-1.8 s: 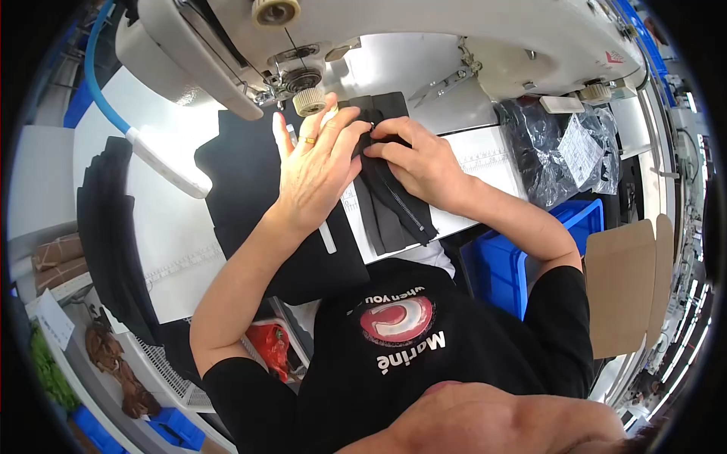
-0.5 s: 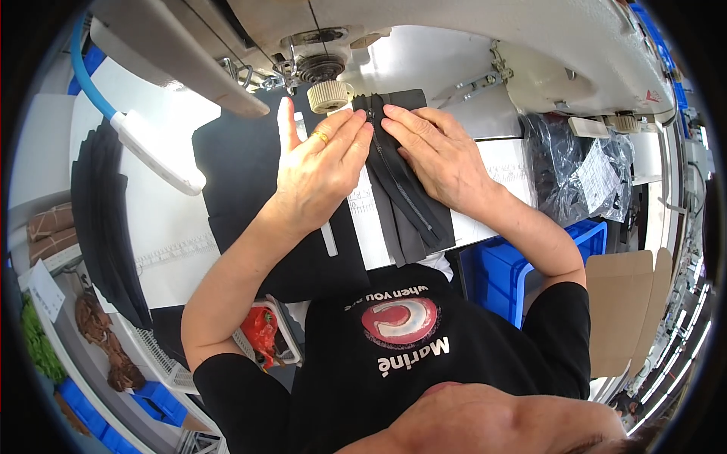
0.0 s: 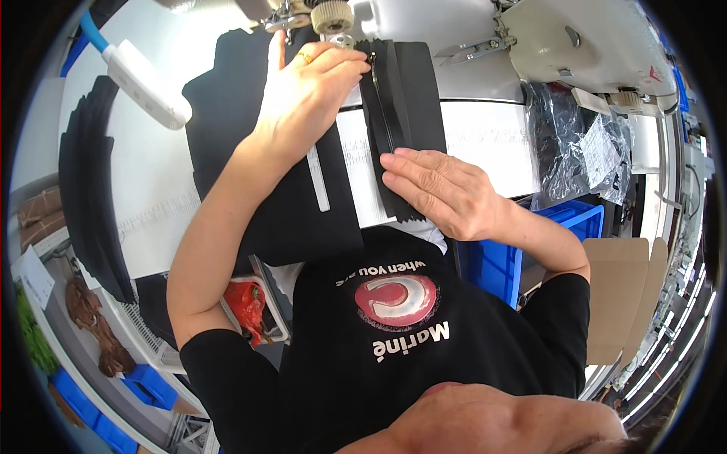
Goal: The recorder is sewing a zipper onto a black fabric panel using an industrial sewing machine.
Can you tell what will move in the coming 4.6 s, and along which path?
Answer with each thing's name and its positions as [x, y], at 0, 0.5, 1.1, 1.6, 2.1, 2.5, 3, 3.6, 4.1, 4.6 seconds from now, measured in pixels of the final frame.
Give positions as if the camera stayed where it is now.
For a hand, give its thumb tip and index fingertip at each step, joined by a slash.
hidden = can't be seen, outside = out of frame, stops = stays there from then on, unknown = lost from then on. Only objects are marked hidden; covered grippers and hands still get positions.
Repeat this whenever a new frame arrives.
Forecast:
black zipper: [386, 131] [385, 129] [386, 138] [385, 146] [383, 140] [383, 141] [382, 141] [331, 147] stops
black fabric panel with slot: [278, 182] [278, 182] [278, 182] [278, 182] [265, 149] [263, 150] [260, 158] [270, 164] stops
dark rectangular lining fabric: [417, 117] [417, 117] [417, 117] [417, 117] [419, 179] [418, 181] [417, 184] [382, 185] stops
left hand: [348, 78]/[359, 68] [361, 86]/[360, 62] [368, 128]/[361, 66] [366, 137]/[362, 75] [311, 234]/[322, 212] [312, 233]/[323, 214] [285, 263]/[296, 227] [307, 267]/[332, 232] [308, 274]/[335, 237] [311, 273]/[334, 238]
right hand: [417, 196]/[396, 172] [412, 201]/[399, 186] [383, 108]/[383, 77] [388, 120]/[385, 86] [392, 116]/[384, 82] unknown

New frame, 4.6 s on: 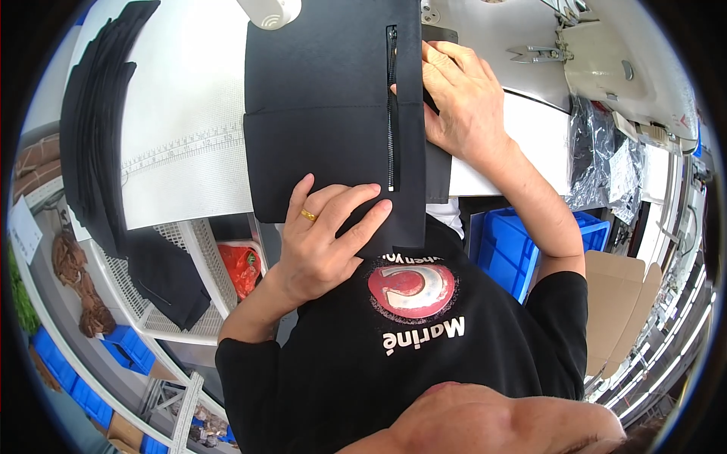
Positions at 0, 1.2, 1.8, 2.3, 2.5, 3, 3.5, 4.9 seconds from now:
black zipper: [392, 113] hidden [390, 112] [391, 114] [390, 111] [389, 113] [391, 114] [388, 80]
black fabric panel with slot: [336, 116] [334, 113] [344, 131] [346, 129] [348, 129] [348, 129] [348, 133] [347, 106]
dark rectangular lining fabric: [437, 165] hidden [435, 160] [434, 160] [438, 139] [439, 144] [440, 145] [436, 82]
left hand: [345, 240]/[382, 205] [354, 236]/[382, 205] [365, 81]/[374, 50] [375, 78]/[382, 49] [378, 83]/[390, 46] [380, 86]/[387, 48] [384, 94]/[388, 47] [382, 65]/[380, 19]

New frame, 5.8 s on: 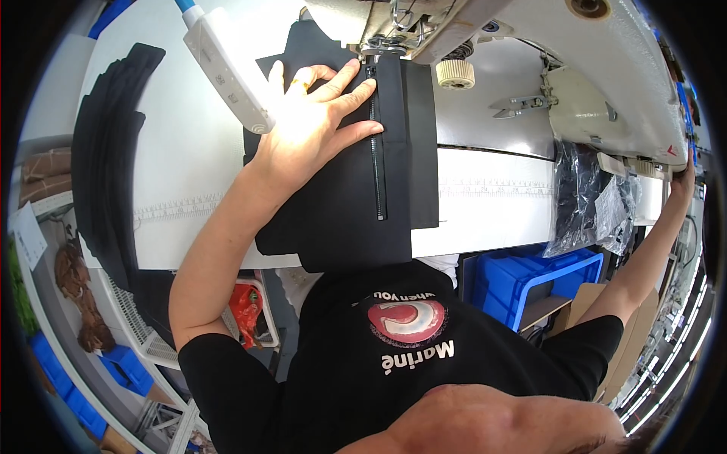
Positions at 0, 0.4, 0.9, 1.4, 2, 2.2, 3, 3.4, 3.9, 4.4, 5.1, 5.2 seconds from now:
black zipper: [377, 143] [378, 140] [380, 139] [383, 143] [382, 143] [382, 144] [381, 132] [378, 130] [372, 129] [373, 132] [375, 123] [376, 124]
black fabric panel with slot: [341, 168] [341, 165] [344, 166] [346, 167] [346, 169] [346, 168] [344, 160] [337, 151] [326, 148] [334, 155] stops
dark rectangular lining fabric: [421, 145] [423, 144] [427, 143] [430, 150] [430, 162] [430, 163] [431, 160] [427, 164] [417, 168] [418, 158] [421, 146] [422, 148]
left hand: [371, 129]/[369, 82] [373, 126]/[367, 81] [375, 125]/[368, 82] [376, 124]/[370, 82] [377, 129]/[375, 88] [375, 130]/[373, 88] [366, 119]/[360, 81] [346, 109]/[345, 71] [340, 99]/[339, 66] [361, 116]/[367, 86] [364, 113]/[364, 79] [366, 114]/[365, 78]
right hand: [688, 149]/[681, 142] [688, 155]/[680, 145] [613, 144]/[615, 108] [382, 103]/[376, 38] [395, 100]/[385, 77] [394, 99]/[385, 79] [387, 96]/[385, 74] [381, 105]/[376, 71] [371, 109]/[375, 73] [403, 88]/[388, 60] [419, 89]/[400, 69] [417, 91]/[399, 71]

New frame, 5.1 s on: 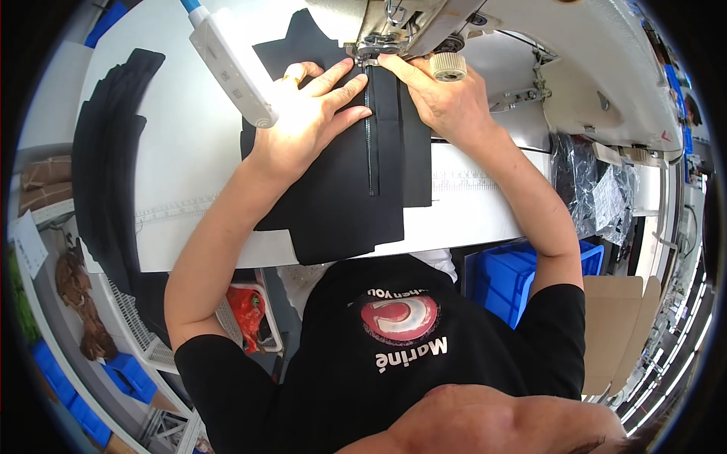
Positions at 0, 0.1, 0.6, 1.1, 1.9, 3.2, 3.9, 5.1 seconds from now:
black zipper: [370, 123] [371, 123] [372, 117] [366, 153] [379, 141] [370, 117] [370, 113] [370, 106]
black fabric panel with slot: [333, 151] [333, 151] [325, 137] [360, 134] [366, 128] [323, 131] [324, 130] [335, 123]
dark rectangular lining fabric: [416, 142] [417, 143] [417, 130] [402, 126] [411, 139] [418, 132] [416, 115] [415, 107]
left hand: [359, 112]/[358, 79] [361, 113]/[359, 77] [367, 232]/[374, 189] [340, 138]/[366, 108] [333, 144]/[366, 112] [354, 228]/[367, 203] [383, 246]/[365, 203] [354, 145]/[357, 110]
right hand: [412, 88]/[393, 69] [410, 89]/[391, 70] [403, 225]/[394, 210] [396, 185]/[387, 173] [389, 210]/[379, 197] [376, 251]/[374, 228] [400, 207]/[374, 185] [396, 197]/[375, 174]

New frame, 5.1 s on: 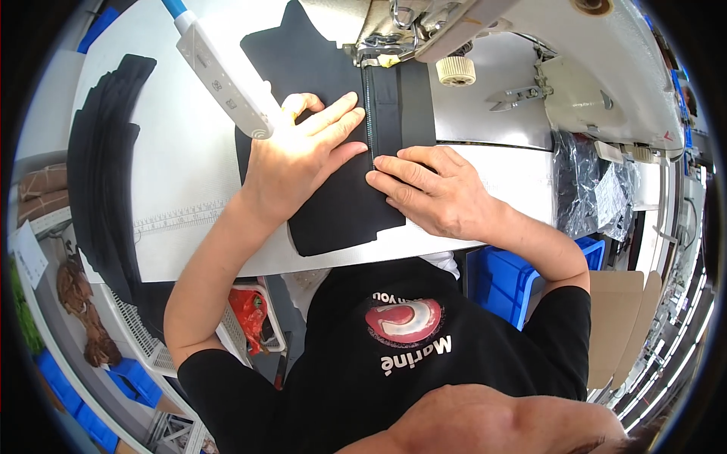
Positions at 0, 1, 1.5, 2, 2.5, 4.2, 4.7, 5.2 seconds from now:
black zipper: [370, 107] [366, 80] [366, 76] [367, 74] hidden [422, 87] [444, 86] [424, 84]
black fabric panel with slot: [335, 125] [335, 98] [316, 60] [314, 53] [312, 53] [455, 70] stops
dark rectangular lining fabric: [417, 107] [414, 81] [410, 69] hidden hidden [418, 119] stops
left hand: [355, 148]/[357, 111] [343, 109]/[347, 80] [353, 125]/[355, 87] [358, 115]/[360, 83] [353, 106]/[358, 80] [325, 92]/[344, 74] [328, 90]/[343, 77] [327, 87]/[346, 70]
right hand: [399, 199]/[377, 177] [392, 148]/[371, 123] [388, 122]/[368, 96] [387, 110]/[379, 91] [404, 77]/[394, 74] unknown

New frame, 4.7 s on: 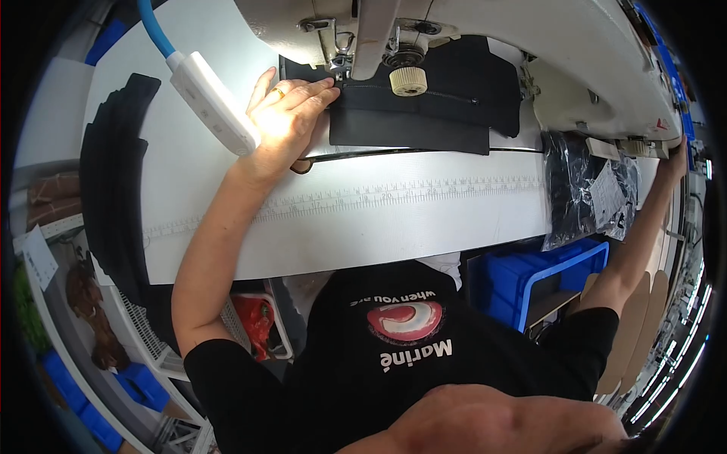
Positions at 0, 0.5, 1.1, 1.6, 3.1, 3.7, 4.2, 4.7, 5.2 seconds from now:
black zipper: [429, 94] [409, 93] [418, 116] [419, 113] [438, 85] [439, 81] [433, 79] stops
black fabric panel with slot: [437, 79] [438, 78] [407, 92] [406, 92] [399, 96] [394, 94] [399, 93] [407, 94] [407, 93]
dark rectangular lining fabric: [409, 129] [408, 127] [430, 153] [434, 151] hidden hidden hidden hidden hidden
left hand: [319, 105]/[332, 92] [317, 102]/[334, 85] [347, 107]/[338, 119] [352, 118]/[337, 123] [325, 116]/[337, 94] [325, 113]/[337, 91] stops
right hand: [678, 139]/[669, 126] [482, 171]/[487, 140] [377, 215]/[364, 168] [366, 201]/[357, 149] unknown

